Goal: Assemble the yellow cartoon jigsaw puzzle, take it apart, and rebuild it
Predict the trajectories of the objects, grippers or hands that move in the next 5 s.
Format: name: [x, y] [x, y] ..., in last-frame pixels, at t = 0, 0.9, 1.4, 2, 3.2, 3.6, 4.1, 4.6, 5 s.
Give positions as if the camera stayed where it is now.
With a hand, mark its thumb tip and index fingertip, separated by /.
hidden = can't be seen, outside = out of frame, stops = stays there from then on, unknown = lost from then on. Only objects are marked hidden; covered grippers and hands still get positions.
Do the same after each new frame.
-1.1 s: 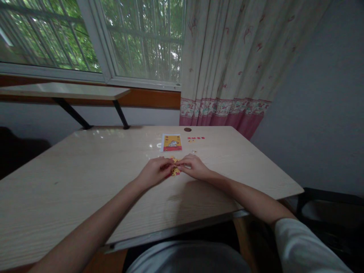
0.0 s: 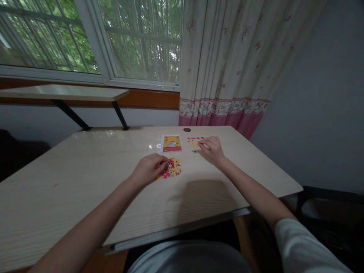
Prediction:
yellow puzzle piece: hidden hidden hidden hidden [177, 169] [174, 164] [174, 163] [182, 155] [198, 140]
left hand: [166, 163]/[167, 163] [166, 164]/[167, 164] [165, 164]/[167, 164] [165, 164]/[167, 164] [173, 173]/[174, 174] [174, 168]/[173, 170] [172, 165]/[171, 167] [168, 164]/[165, 168] [160, 181]/[152, 177]
right hand: [199, 144]/[199, 145] [201, 139]/[200, 139] [198, 141]/[199, 141] [191, 148]/[190, 148] [179, 173]/[177, 168] [176, 165]/[177, 164] [178, 164]/[177, 163] [186, 155]/[185, 155] [202, 141]/[200, 142]

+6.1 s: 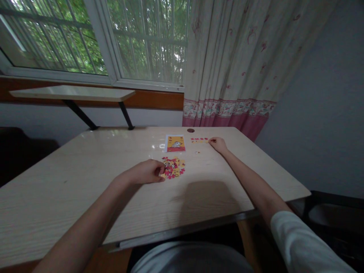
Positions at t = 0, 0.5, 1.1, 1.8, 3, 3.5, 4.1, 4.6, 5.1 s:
yellow puzzle piece: hidden [176, 162] [178, 162] [183, 168] [183, 164] [192, 154] [201, 148] [208, 139] [212, 141]
left hand: [163, 179]/[159, 177] [176, 167]/[171, 168] [178, 164]/[178, 157] [183, 168]/[182, 161] [184, 167]/[180, 168] [176, 163]/[174, 162] [158, 165]/[159, 164] [166, 167]/[167, 163] [165, 167]/[167, 163]
right hand: [210, 142]/[209, 142] [209, 142]/[209, 141] [206, 143]/[205, 143] [187, 167]/[186, 167] [186, 167]/[186, 166] [196, 156]/[195, 155] [205, 150]/[203, 150] [211, 139]/[211, 139] [214, 142]/[213, 142]

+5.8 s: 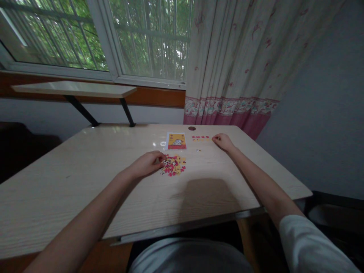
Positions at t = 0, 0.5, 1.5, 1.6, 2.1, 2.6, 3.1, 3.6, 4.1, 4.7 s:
white puzzle piece with black lines: hidden [176, 161] [205, 141] [205, 142] [205, 149] [206, 150] [205, 150] [205, 150] hidden hidden
left hand: [164, 163]/[164, 162] [176, 164]/[172, 167] [162, 154]/[161, 156] [162, 155]/[161, 157] [162, 155]/[162, 157] [163, 157]/[162, 158] [163, 157]/[163, 158] [167, 164]/[166, 159] [163, 159]/[161, 161] [164, 164]/[161, 166]
right hand: [214, 140]/[212, 140] [189, 159]/[186, 158] [209, 144]/[207, 143] [210, 143]/[208, 143] [207, 150]/[207, 150] [208, 150]/[207, 150] [208, 150]/[207, 150] [208, 149]/[207, 149] [205, 151]/[203, 151] [200, 154]/[199, 155]

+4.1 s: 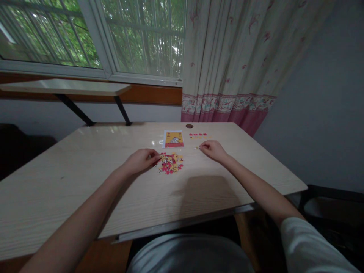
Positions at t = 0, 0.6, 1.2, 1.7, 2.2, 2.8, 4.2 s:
red and white puzzle piece: hidden hidden [178, 163] [183, 154] [198, 140] [194, 145] [194, 146]
left hand: [159, 157]/[158, 159] [160, 162]/[158, 164] [178, 165]/[175, 164] [170, 154]/[170, 151] [155, 151]/[155, 153] stops
right hand: [202, 148]/[200, 149] [197, 151]/[196, 152] [181, 165]/[181, 164] [190, 154]/[188, 154] [203, 140]/[202, 140] [196, 145]/[196, 145] [205, 147]/[204, 147]

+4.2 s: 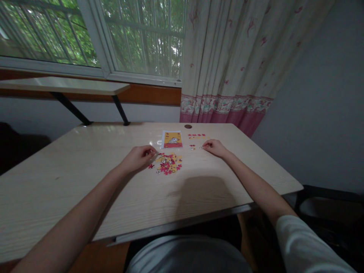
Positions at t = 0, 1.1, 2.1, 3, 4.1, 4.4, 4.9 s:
red puzzle piece with black stripe: [151, 166] [151, 166] [151, 166] [151, 166] [151, 165] [155, 162] [176, 165]
left hand: [154, 153]/[155, 155] [156, 156]/[156, 157] [153, 155]/[153, 156] [151, 169]/[150, 169] [150, 169]/[150, 168] [157, 167]/[153, 166] [176, 165]/[173, 163]
right hand: [204, 148]/[203, 147] [195, 150]/[194, 149] [204, 151]/[203, 151] [203, 147]/[202, 148] [182, 167]/[180, 168] [182, 167]/[180, 168] [180, 165]/[178, 165]

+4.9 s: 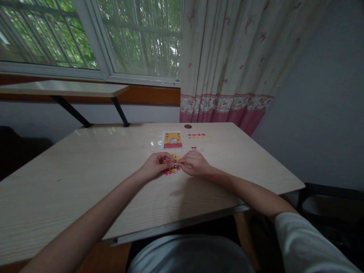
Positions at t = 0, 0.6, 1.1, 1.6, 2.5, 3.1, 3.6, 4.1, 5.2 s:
red puzzle piece with black stripe: [176, 165] [189, 147] [199, 143] [203, 146] [201, 147] stops
left hand: [176, 165]/[173, 163] [165, 153]/[162, 155] [159, 153]/[158, 155] [158, 154]/[158, 155] [159, 155]/[159, 157] [160, 156]/[160, 157] [158, 155]/[158, 157] [171, 163]/[171, 159] [171, 161]/[172, 161]
right hand: [180, 165]/[178, 165] [193, 148]/[193, 149] [202, 144]/[201, 144] [205, 146]/[206, 146] [203, 147]/[203, 147] [202, 146]/[200, 146] [203, 145]/[202, 145] [183, 161]/[179, 157] [179, 167]/[177, 163]

